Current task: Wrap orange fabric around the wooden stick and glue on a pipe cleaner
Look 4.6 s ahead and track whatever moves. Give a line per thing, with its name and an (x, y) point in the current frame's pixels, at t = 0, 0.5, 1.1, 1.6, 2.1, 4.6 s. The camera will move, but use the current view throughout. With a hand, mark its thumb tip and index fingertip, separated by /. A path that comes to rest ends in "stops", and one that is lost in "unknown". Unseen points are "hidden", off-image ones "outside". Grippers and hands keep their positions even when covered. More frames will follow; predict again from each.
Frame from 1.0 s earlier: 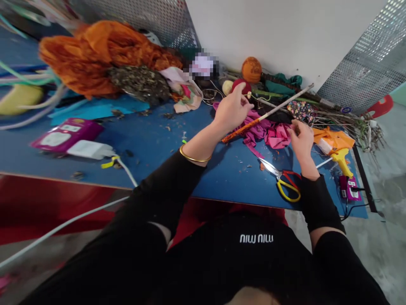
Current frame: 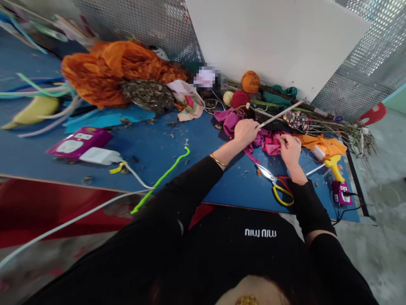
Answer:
wooden stick partly wrapped in orange fabric: (266, 122) (285, 128) (284, 127) (285, 127) (284, 123) (265, 143)
left hand: (259, 129)/(259, 130) (267, 145)/(269, 140) (271, 140)/(277, 136) (272, 141)/(277, 138) (274, 142)/(278, 138) (245, 69)/(255, 71)

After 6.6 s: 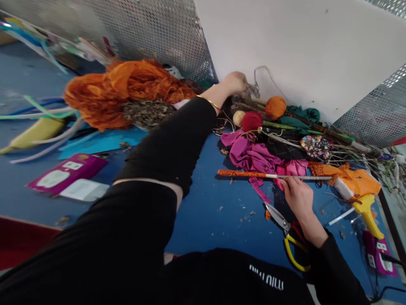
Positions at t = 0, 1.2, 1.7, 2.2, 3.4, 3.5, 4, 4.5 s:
wooden stick partly wrapped in orange fabric: (273, 176) (275, 175) (277, 173) (259, 179) stops
gray yarn ball: hidden hidden (240, 81) (289, 181) (284, 191) (281, 190) (274, 180) (257, 152)
tangled gray-brown twine bundle: (252, 88) (269, 100) stops
right hand: (281, 179)/(283, 182) (280, 177)/(283, 180) (286, 173)/(286, 173) (304, 168)/(307, 155) (315, 182)/(314, 183) (321, 180)/(319, 182) (344, 177)/(344, 182) (336, 168)/(337, 176)

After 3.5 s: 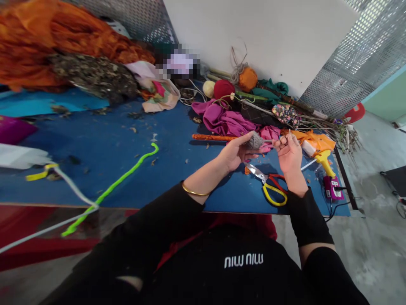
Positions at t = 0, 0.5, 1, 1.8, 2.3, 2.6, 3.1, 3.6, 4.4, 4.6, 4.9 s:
wooden stick partly wrapped in orange fabric: (233, 138) (233, 138) (233, 138) (242, 141) (217, 142) (147, 25) (208, 114) (202, 122) (196, 138) (190, 137) (189, 141)
gray yarn ball: (254, 141) (248, 137) (230, 117) (233, 122) stops
left hand: (255, 134)/(258, 138) (243, 125)/(251, 131) (228, 124)/(229, 110) (236, 141)/(238, 141) (205, 115)/(209, 116) (176, 46)/(184, 56) (226, 111)/(225, 116) (229, 126)/(226, 129) (236, 143)/(238, 141) (232, 144)/(235, 141) (234, 150)/(237, 147)
right hand: (288, 134)/(288, 139) (306, 132)/(307, 138) (301, 128)/(302, 136) (305, 128)/(305, 136) (309, 128)/(309, 136) (301, 129)/(302, 136) (289, 135)/(287, 137) (281, 136)/(278, 132) (259, 147)/(258, 141) (287, 136)/(287, 129) (292, 148)/(289, 149)

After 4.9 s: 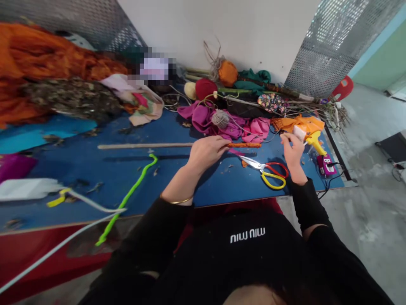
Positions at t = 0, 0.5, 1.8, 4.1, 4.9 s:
left hand: (227, 146)/(230, 143) (225, 147)/(226, 147) (236, 152)/(234, 158) (242, 161)/(235, 170) (249, 173)/(243, 173)
right hand: (282, 135)/(279, 136) (270, 149)/(267, 148) (307, 86)/(306, 88) (301, 97)/(300, 98) (259, 80)/(256, 80)

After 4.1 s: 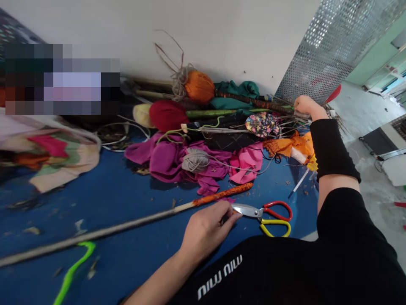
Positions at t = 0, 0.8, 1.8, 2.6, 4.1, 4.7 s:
wooden stick partly wrapped in orange fabric: (147, 220) (147, 220) (147, 220) (147, 220) (147, 220) (155, 217)
dark green cloth: (236, 95) (233, 94) (210, 81) stops
left hand: (236, 209)/(228, 221) (246, 214)/(238, 218) (239, 217)/(234, 223) (252, 214)/(238, 216) (223, 178)/(224, 178) (223, 178)/(222, 176)
right hand: (296, 106)/(294, 106) (246, 89)/(242, 88) (267, 105)/(266, 102) (265, 93)/(265, 87) (248, 158)/(249, 157) (254, 168)/(252, 168)

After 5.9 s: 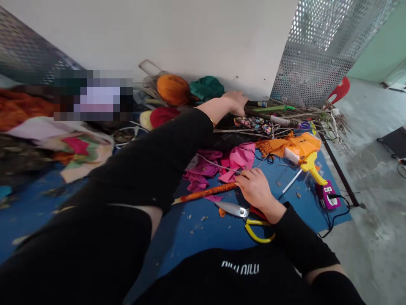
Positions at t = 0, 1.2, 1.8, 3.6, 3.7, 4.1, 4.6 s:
bunch of decorated sticks with loops: (247, 108) (249, 81) (246, 100) stops
light blue pipe cleaner: hidden hidden hidden outside hidden hidden (212, 33)
left hand: (243, 116)/(247, 104) (236, 91)/(235, 84) (238, 98)/(239, 86) outside outside unknown
right hand: (235, 182)/(236, 184) (234, 183)/(235, 185) (242, 178)/(240, 179) (248, 174)/(251, 170) (248, 174)/(251, 170) (247, 173)/(249, 170) (253, 159)/(254, 156)

